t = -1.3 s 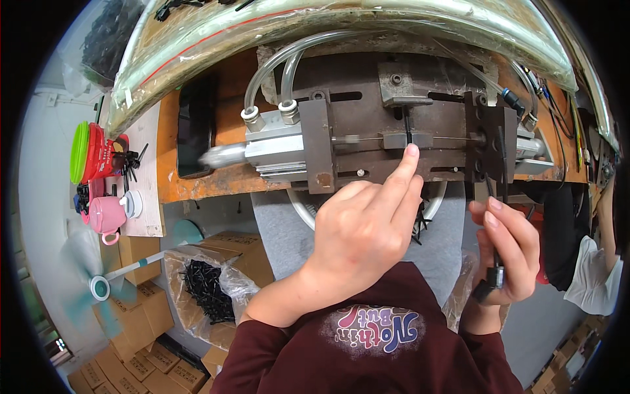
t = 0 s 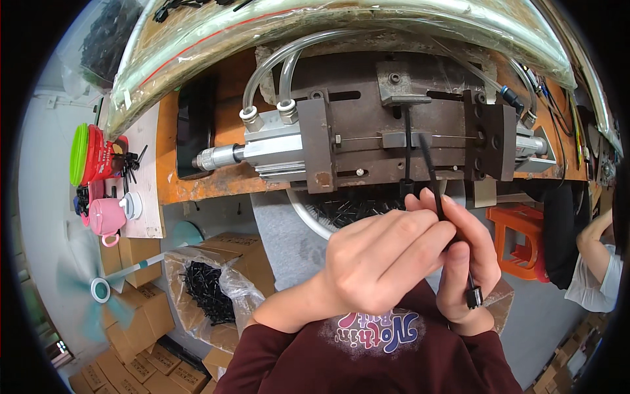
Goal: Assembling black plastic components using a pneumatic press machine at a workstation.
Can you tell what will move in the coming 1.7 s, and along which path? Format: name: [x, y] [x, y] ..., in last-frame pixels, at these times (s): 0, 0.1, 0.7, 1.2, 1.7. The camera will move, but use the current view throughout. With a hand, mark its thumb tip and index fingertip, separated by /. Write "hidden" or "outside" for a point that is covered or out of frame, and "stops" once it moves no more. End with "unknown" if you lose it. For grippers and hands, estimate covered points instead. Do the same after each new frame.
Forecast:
black plastic stem with head: [436, 197] [439, 192] [406, 136] hidden hidden
black plastic stem with head: [465, 266] [473, 264] [522, 240] [402, 186] [409, 143]
left hand: [437, 247]/[445, 225] [427, 244]/[437, 221] [406, 199]/[408, 179] [381, 255]/[385, 238] [339, 217]/[335, 200]
right hand: [464, 245]/[447, 194] [471, 244]/[454, 188] [489, 296]/[534, 205] [420, 209]/[425, 194] [415, 195]/[421, 174]

